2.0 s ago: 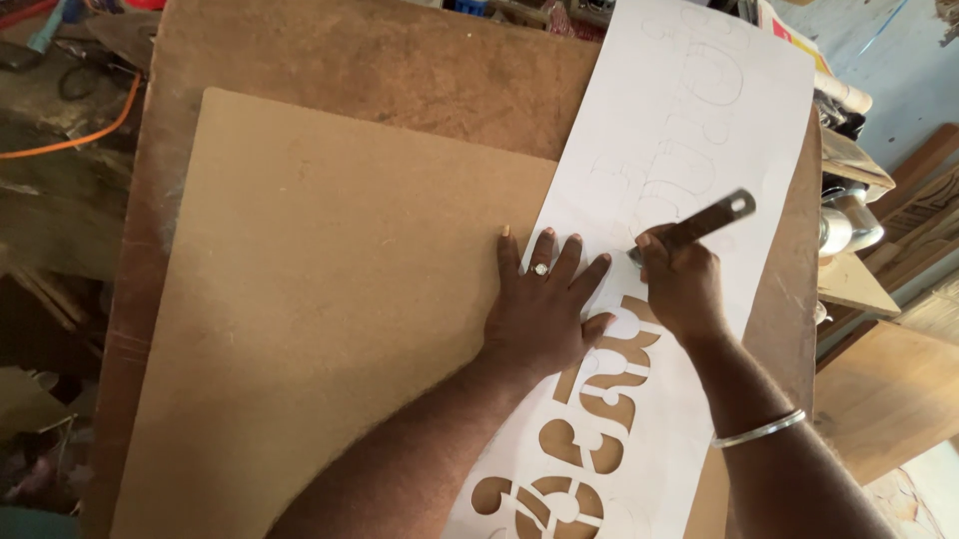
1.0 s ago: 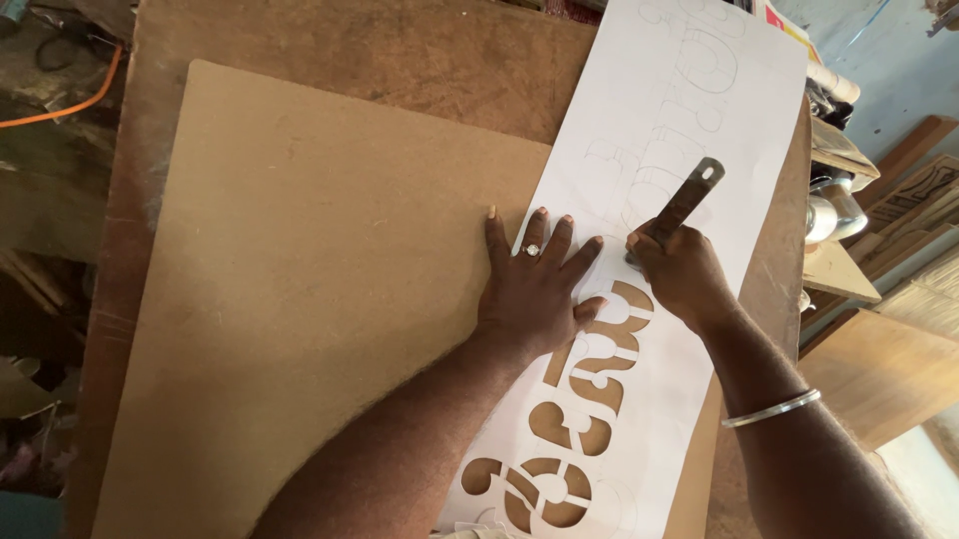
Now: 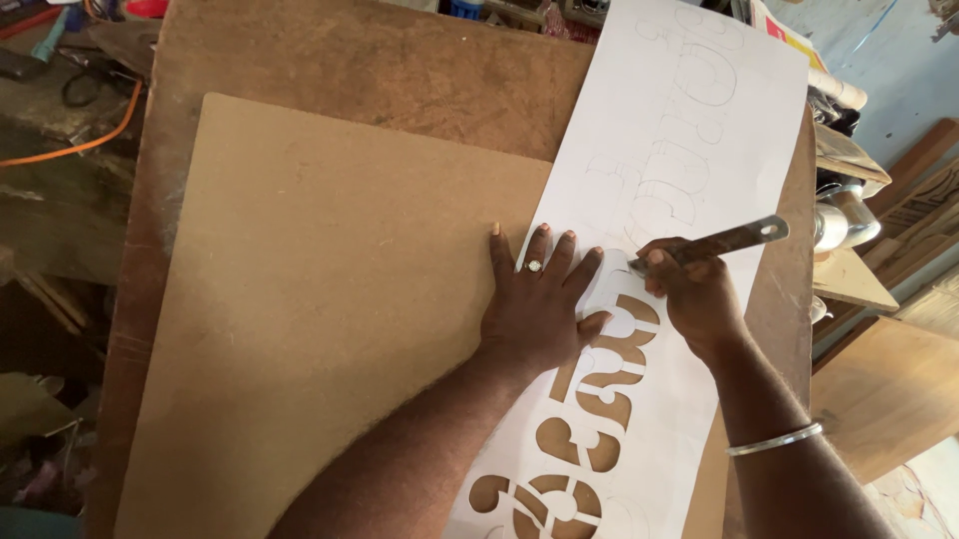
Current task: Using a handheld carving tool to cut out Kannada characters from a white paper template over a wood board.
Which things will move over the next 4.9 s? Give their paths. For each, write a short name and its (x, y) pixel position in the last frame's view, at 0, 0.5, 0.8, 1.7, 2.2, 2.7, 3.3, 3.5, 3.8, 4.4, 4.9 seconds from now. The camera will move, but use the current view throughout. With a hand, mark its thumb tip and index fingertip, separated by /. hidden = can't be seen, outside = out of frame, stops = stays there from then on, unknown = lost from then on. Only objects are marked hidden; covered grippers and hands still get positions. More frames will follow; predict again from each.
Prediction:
flat metal carving knife: (710, 246) (707, 277) (722, 290) (721, 293) (719, 296) (728, 298) (741, 299) (744, 299) (746, 301) (755, 303) (759, 309)
left hand: (605, 318)/(593, 250) (624, 296)/(615, 242) (619, 281)/(610, 253) (611, 263)/(603, 271) (621, 266)/(608, 275) (623, 284)/(616, 283) (642, 292)/(623, 287) (644, 297)/(624, 292) (643, 289)/(625, 291) (631, 331)/(609, 332) (481, 523)/(482, 510)
right hand: (654, 255)/(640, 264) (649, 270)/(640, 268) (662, 272)/(651, 268) (664, 274)/(655, 271) (665, 279)/(655, 273) (673, 279)/(662, 273) (689, 276)/(675, 274) (691, 276)/(676, 275) (693, 275)/(678, 274) (700, 277)/(684, 275) (706, 284)/(689, 281)

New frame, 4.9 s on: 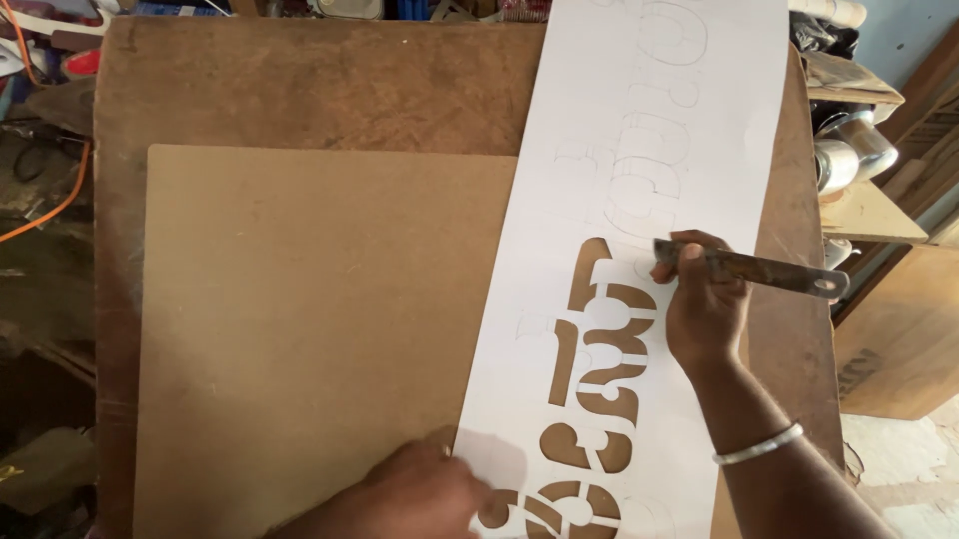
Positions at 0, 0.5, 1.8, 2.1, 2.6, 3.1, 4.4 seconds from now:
flat metal carving knife: (749, 268) (848, 425) (813, 322) (682, 344) (675, 341) (677, 341) (660, 349)
white paper lettering template: (623, 260) (623, 260) (600, 300) stops
left hand: (473, 519)/(476, 504) (453, 483)/(489, 390) (578, 407)/(583, 350) stops
right hand: (689, 248)/(672, 245) (797, 382)/(763, 375) (737, 320)/(728, 319) (624, 341)/(618, 347) (617, 338)/(614, 346) (615, 338)/(614, 345) (614, 353)/(611, 350)

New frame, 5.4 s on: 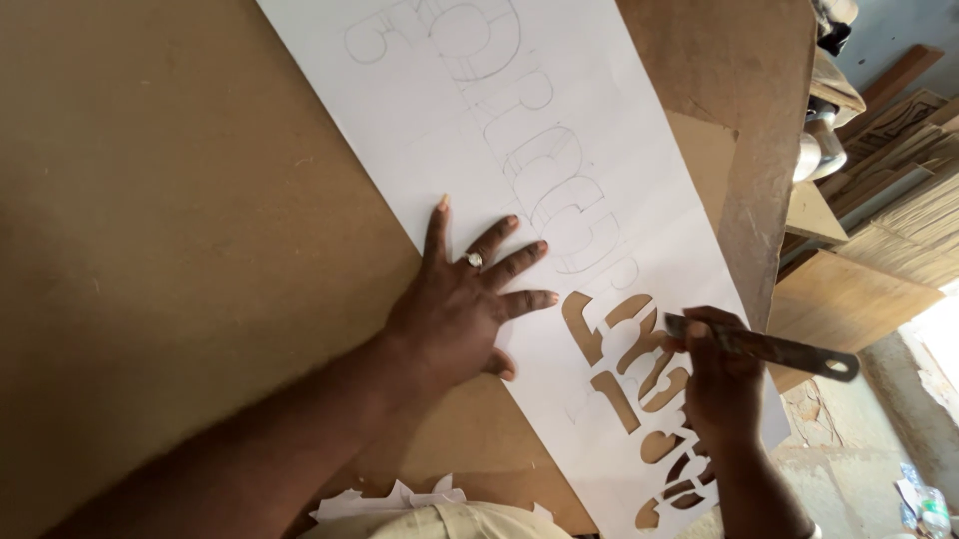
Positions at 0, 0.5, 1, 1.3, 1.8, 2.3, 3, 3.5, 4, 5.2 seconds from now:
flat metal carving knife: (757, 346) (853, 424) (923, 397) outside (666, 302) (659, 308) (657, 302) (651, 306) (651, 305) (642, 312)
white paper lettering template: (574, 249) (591, 253) (562, 264) (526, 321) (504, 329) stops
left hand: (513, 383)/(554, 296) (518, 373)/(567, 284) (535, 383)/(560, 309) (549, 351)/(553, 292) (554, 343)/(557, 280) (555, 341)/(555, 277) stops
right hand: (692, 326)/(686, 318) (805, 387)/(786, 377) (884, 394)/(889, 374) (958, 280)/(950, 270) (614, 288)/(608, 289) (609, 290)/(598, 290) (606, 287)/(596, 289) (599, 289)/(588, 292) (597, 295)/(587, 296) (591, 305)/(584, 305)

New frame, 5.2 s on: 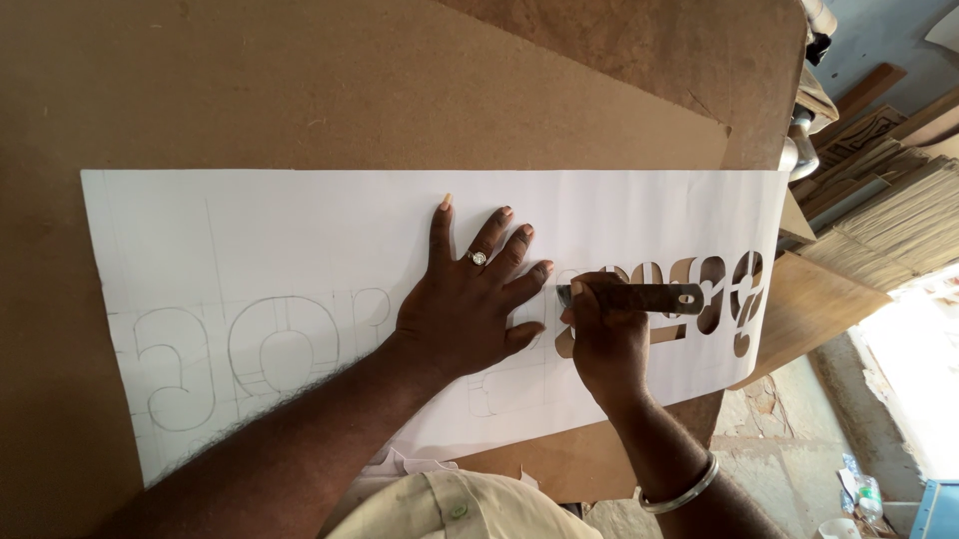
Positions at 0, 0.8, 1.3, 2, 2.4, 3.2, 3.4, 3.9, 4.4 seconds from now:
flat metal carving knife: (631, 296) (624, 310) (624, 320) (628, 327) (650, 318) (641, 303) (641, 303) (636, 306) (648, 337)
right hand: (582, 289)/(574, 289) (576, 306)/(570, 307) (573, 321)/(570, 321) (580, 328)/(574, 327) (597, 307)/(592, 304) (589, 300)/(583, 304) (589, 304)/(583, 309) (589, 310)/(582, 310) (597, 322)/(590, 321)

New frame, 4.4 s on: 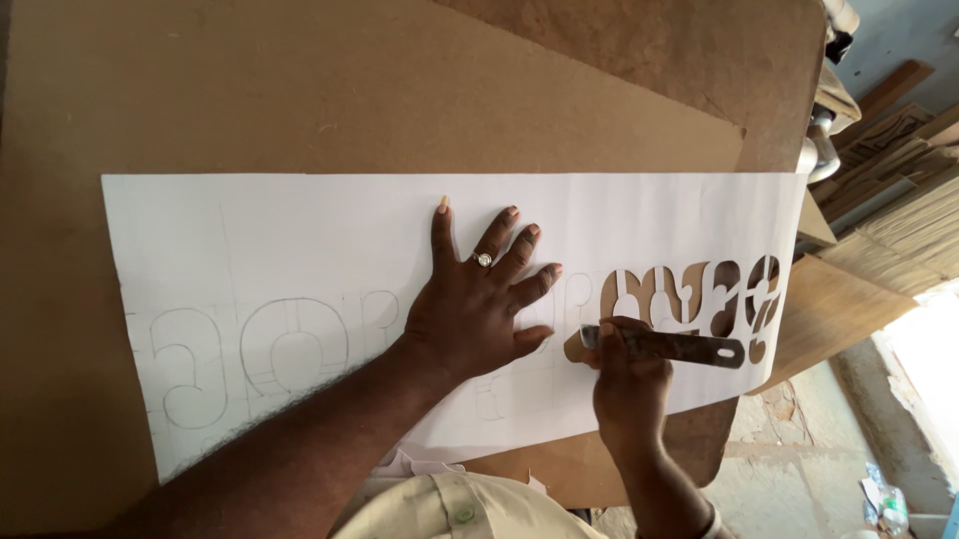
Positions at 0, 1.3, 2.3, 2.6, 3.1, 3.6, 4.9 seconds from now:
flat metal carving knife: (661, 344) (651, 339) (658, 356) (679, 348) (737, 346) (813, 420) (707, 270)
white paper lettering template: (499, 314) (499, 314) (499, 314) (494, 305) (491, 282) (522, 212) (575, 222)
left hand: (548, 334)/(552, 268) (547, 334)/(548, 265) (548, 333)/(551, 265) (538, 335)/(550, 268) (518, 353)/(576, 264) (538, 267)/(626, 199) (579, 247)/(622, 158)
right hand: (609, 328)/(602, 327) (597, 322)/(586, 326) (602, 339)/(590, 339) (623, 327)/(613, 324) (681, 315)/(676, 308) (789, 401)/(770, 391) (642, 264)/(630, 261)

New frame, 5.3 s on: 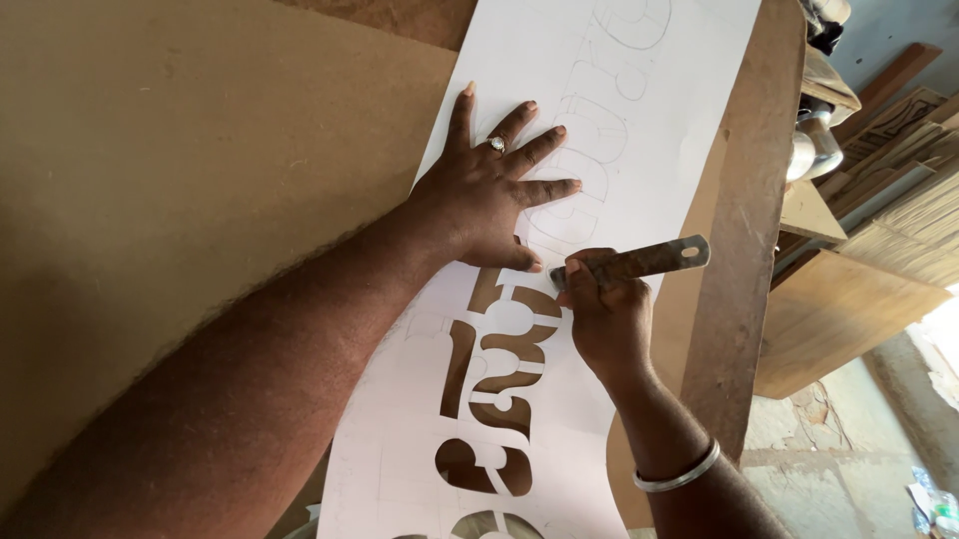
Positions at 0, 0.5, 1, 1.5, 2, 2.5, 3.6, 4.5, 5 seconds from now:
flat metal carving knife: (631, 264) (626, 262) (615, 251) (611, 254) (610, 261) (622, 267) (592, 320) (671, 271) (645, 235)
white paper lettering template: (545, 249) (545, 249) (545, 249) (545, 249) (545, 249) (546, 251) (567, 241) (563, 222) (547, 221)
left hand: (535, 276)/(573, 188) (535, 278)/(571, 187) (532, 279)/(568, 187) (531, 279)/(566, 189) (530, 278)/(567, 189) (516, 295)/(569, 193) (479, 271)/(521, 182) (514, 289)/(531, 212) (533, 289)/(538, 204)
right hand: (576, 262)/(568, 271) (572, 262)/(565, 270) (564, 259)/(559, 266) (559, 264)/(556, 272) (560, 273)/(557, 279) (575, 283)/(570, 280) (563, 278)/(562, 258) (623, 253)/(612, 248) (592, 235)/(578, 241)

